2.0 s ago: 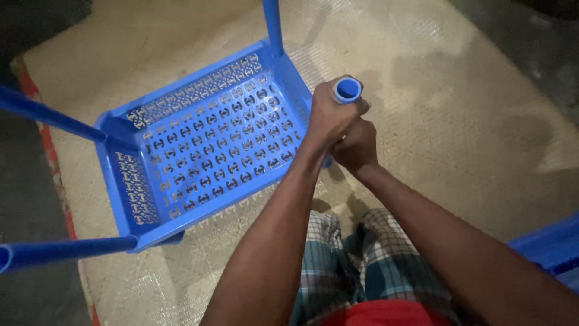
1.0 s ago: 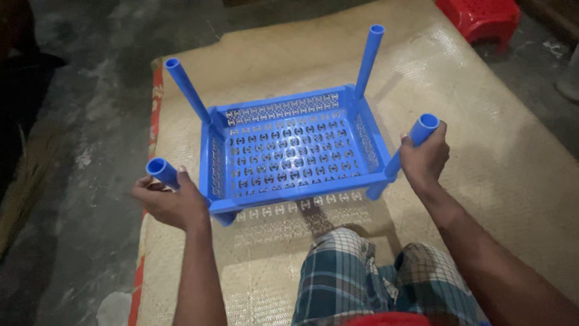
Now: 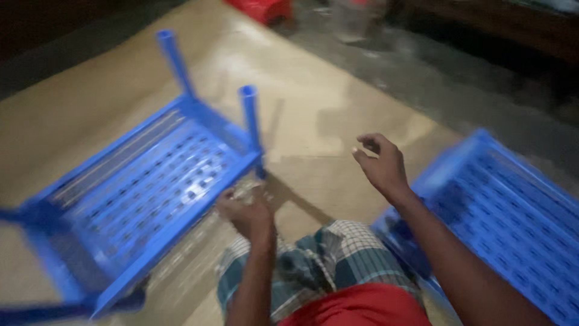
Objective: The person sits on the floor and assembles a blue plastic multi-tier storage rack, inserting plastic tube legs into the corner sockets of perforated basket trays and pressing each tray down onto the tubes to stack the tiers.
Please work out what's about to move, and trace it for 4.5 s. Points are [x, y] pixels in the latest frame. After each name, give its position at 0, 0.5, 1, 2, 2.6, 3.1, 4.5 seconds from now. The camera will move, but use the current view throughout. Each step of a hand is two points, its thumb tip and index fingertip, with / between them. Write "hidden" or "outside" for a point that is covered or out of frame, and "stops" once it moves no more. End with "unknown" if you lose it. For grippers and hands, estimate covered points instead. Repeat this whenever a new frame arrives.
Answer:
blue perforated basket tray: [502, 226] [557, 269] [516, 274] [282, 204] hidden hidden outside
left hand: [255, 186]/[230, 190] [421, 174]/[400, 157] [420, 168]/[410, 163] outside unknown
right hand: [355, 152]/[361, 140] outside outside [426, 143]/[434, 138] [276, 31]/[308, 36] outside outside

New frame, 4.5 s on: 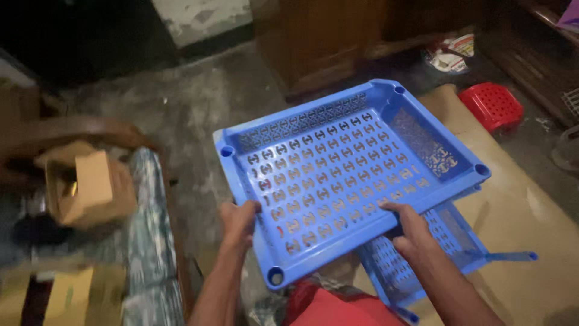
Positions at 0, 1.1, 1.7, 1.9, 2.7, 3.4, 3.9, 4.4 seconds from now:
blue perforated basket tray: [344, 177] [460, 137] [506, 231] [503, 238] [489, 230] [463, 148] [499, 177] [485, 237]
left hand: [257, 207]/[252, 202] [481, 80]/[509, 30] outside outside outside outside outside [564, 220]/[575, 234]
right hand: [385, 204]/[385, 203] [509, 144]/[527, 135] outside outside [387, 267]/[357, 272] [377, 162]/[356, 172] [387, 167]/[370, 173] [403, 193]/[393, 192]

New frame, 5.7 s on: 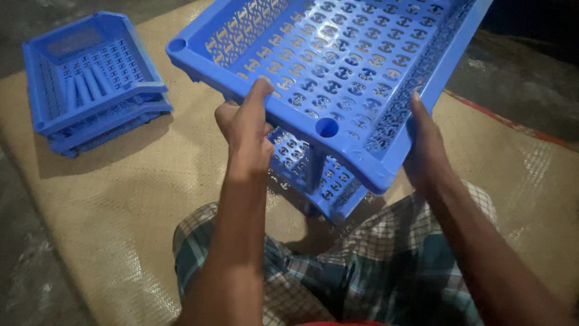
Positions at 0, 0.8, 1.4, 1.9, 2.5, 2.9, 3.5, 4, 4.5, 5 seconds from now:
blue perforated basket tray: [344, 63] [343, 68] [334, 70] [332, 71] [332, 75] [331, 70] [348, 60] [350, 70] [352, 61] [354, 60]
left hand: [267, 83]/[263, 83] [263, 68]/[250, 69] [269, 74]/[251, 73] [267, 80]/[247, 77] [282, 87]/[260, 91] [326, 110]/[325, 110] [310, 94]/[315, 97] [306, 101]/[309, 102] [311, 156]/[300, 130] [316, 145]/[298, 127]
right hand: [417, 101]/[393, 97] [354, 174]/[354, 142] [323, 155]/[318, 141] [317, 161]/[321, 148] [396, 119]/[379, 127] [370, 133]/[364, 120] [368, 121]/[368, 107] [362, 133]/[355, 129] [344, 154]/[332, 177] [302, 134]/[290, 88]

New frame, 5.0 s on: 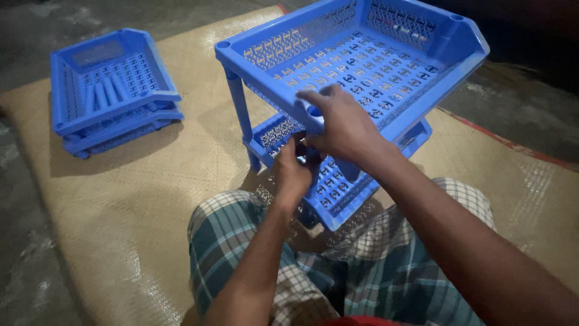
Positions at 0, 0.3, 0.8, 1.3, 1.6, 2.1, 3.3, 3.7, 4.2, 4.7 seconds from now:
blue basket tray with legs: [335, 177] [335, 177] [335, 177] [335, 177] [335, 177] [328, 169] [324, 133] [321, 137] stops
blue perforated basket tray: [357, 74] [359, 77] [356, 75] [354, 76] [351, 78] [355, 77] [338, 50] [332, 54] [344, 57] [340, 58]
left hand: [321, 154]/[304, 136] [319, 151]/[307, 133] [318, 156]/[309, 142] [304, 163]/[305, 143] [308, 165]/[308, 146] [273, 146]/[273, 130] [274, 71]/[250, 86] [250, 91]/[256, 83] [271, 96]/[265, 80] [272, 95]/[268, 85]
right hand: [309, 139]/[299, 96] [325, 140]/[307, 102] [319, 140]/[305, 102] [317, 153]/[303, 113] [310, 132]/[305, 116] [304, 137]/[318, 119] [390, 112]/[387, 90] [271, 97]/[256, 60] [263, 89]/[257, 77] [266, 97]/[255, 82]

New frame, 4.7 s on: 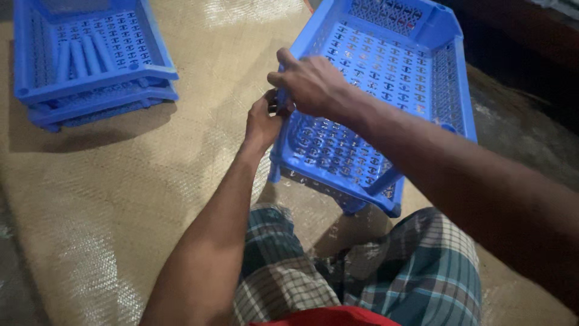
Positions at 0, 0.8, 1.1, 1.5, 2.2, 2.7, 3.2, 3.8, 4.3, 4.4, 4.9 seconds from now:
blue perforated basket tray: [378, 72] [373, 68] [377, 69] [376, 73] [369, 71] [374, 73] [374, 73] [376, 68] [372, 70] [375, 60] [381, 63]
left hand: [293, 100]/[289, 86] [294, 105]/[289, 92] [292, 104]/[287, 92] [288, 109]/[284, 101] [284, 109]/[280, 97] [282, 112]/[277, 102] [270, 110]/[262, 95] [278, 105]/[260, 78] [309, 115]/[297, 95] [310, 124]/[296, 105] [304, 178]/[283, 168]
right hand: [287, 103]/[277, 83] [282, 101]/[264, 76] [284, 100]/[267, 79] [277, 115]/[264, 86] [236, 64]/[246, 32] [321, 62]/[334, 25] [436, 55]/[444, 41] [384, 112]/[388, 123] [375, 137]/[385, 128] [382, 154]/[390, 144] [457, 241]/[449, 240]

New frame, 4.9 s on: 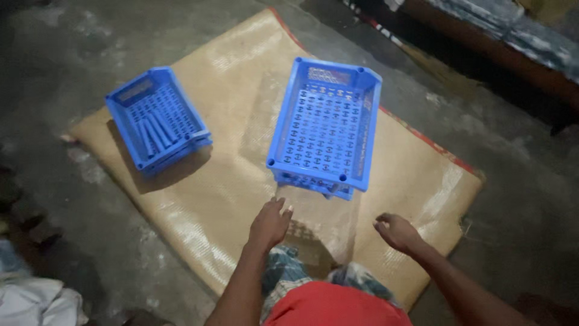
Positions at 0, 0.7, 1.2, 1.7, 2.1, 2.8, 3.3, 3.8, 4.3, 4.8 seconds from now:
left hand: [289, 209]/[281, 200] [221, 180]/[220, 178] [251, 93]/[252, 94] [319, 75]/[320, 77] [343, 89]/[346, 93] [340, 61]/[344, 70] [335, 55]/[339, 65] [332, 70]/[336, 79] [306, 113]/[319, 120] [302, 108]/[317, 116]
right hand: [376, 223]/[379, 219] [313, 187]/[318, 188] [310, 119]/[314, 124] [343, 120]/[345, 128] [337, 130]/[338, 139] [298, 84]/[301, 96] [297, 68]/[299, 82] [298, 86]/[298, 100] [312, 94]/[316, 104] [308, 107]/[314, 115]

